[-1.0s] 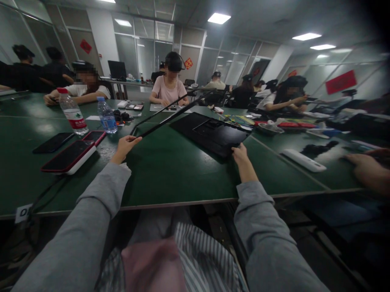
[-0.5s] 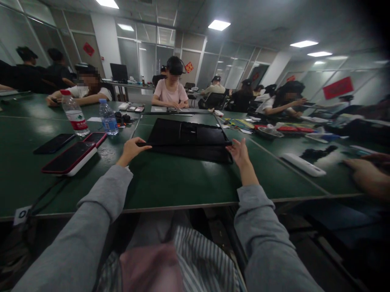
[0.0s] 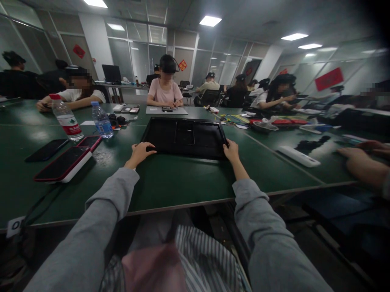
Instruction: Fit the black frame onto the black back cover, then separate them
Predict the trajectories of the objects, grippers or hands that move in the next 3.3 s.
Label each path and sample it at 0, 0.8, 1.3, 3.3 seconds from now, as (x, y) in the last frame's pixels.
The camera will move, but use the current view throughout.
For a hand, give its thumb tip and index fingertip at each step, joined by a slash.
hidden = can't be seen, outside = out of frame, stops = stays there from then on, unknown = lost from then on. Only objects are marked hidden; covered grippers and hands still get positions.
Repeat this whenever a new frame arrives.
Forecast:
black back cover: (185, 138) (179, 138) (178, 140) (250, 139)
left hand: (155, 150)/(155, 147) (146, 143)/(144, 143) (138, 143)/(136, 144) (124, 144)/(125, 141)

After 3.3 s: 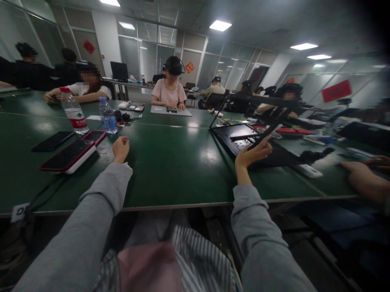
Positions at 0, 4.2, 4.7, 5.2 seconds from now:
black rectangular frame: hidden (178, 110) (188, 128) (191, 134)
black back cover: (253, 145) (198, 139) (191, 139) (191, 139)
left hand: (127, 141)/(128, 138) (150, 138)/(142, 138) (154, 146)/(148, 143) (160, 149)/(160, 146)

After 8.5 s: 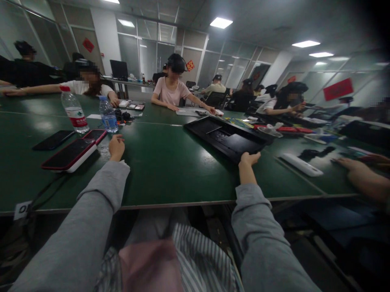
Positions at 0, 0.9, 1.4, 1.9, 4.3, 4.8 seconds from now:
black rectangular frame: (224, 137) (218, 125) (214, 117) (173, 142) (179, 127) (164, 117)
black back cover: (224, 138) (253, 145) (253, 145) (253, 145) hidden hidden
left hand: (119, 141)/(122, 136) (122, 141)/(124, 136) (122, 134)/(118, 130) (131, 140)/(132, 141) (147, 145)/(141, 145) (144, 138)/(138, 140)

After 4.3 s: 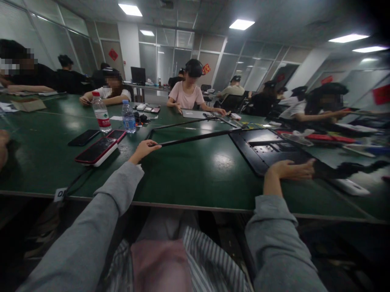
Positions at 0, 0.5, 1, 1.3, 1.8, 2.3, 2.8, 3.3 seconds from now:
black rectangular frame: (194, 131) (181, 121) (187, 107) (189, 111) (191, 125) (192, 130) (197, 136) (195, 141)
black back cover: hidden hidden (229, 143) (200, 143) (199, 143) (196, 142) stops
left hand: (162, 147)/(157, 146) (160, 140)/(154, 141) (157, 135)/(152, 138) (157, 138)/(151, 139) (158, 144)/(154, 143) (160, 147)/(156, 145) (166, 152)/(165, 149) (167, 154)/(166, 151)

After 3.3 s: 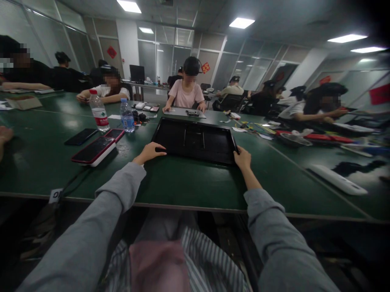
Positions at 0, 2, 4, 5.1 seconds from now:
black rectangular frame: (195, 140) (235, 143) (193, 136) (182, 146)
black back cover: (195, 142) (235, 145) (271, 152) (271, 152)
left hand: (166, 154)/(166, 151) (131, 139)/(132, 137) (149, 140)/(143, 134) (143, 147)/(142, 145)
right hand: (235, 152)/(236, 146) (263, 161)/(275, 156) (231, 143)/(236, 134) (222, 156)/(222, 148)

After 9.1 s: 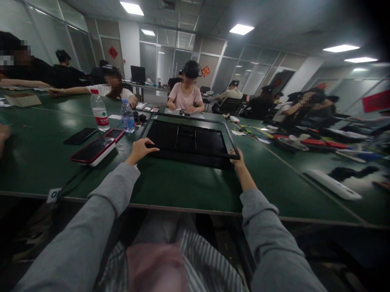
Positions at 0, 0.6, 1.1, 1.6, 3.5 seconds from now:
black rectangular frame: (188, 135) (187, 141) (187, 141) (185, 142) (259, 149)
black back cover: (188, 143) (188, 143) (187, 143) (185, 144) (259, 150)
right hand: (231, 146)/(228, 147) (225, 154)/(225, 148) unknown

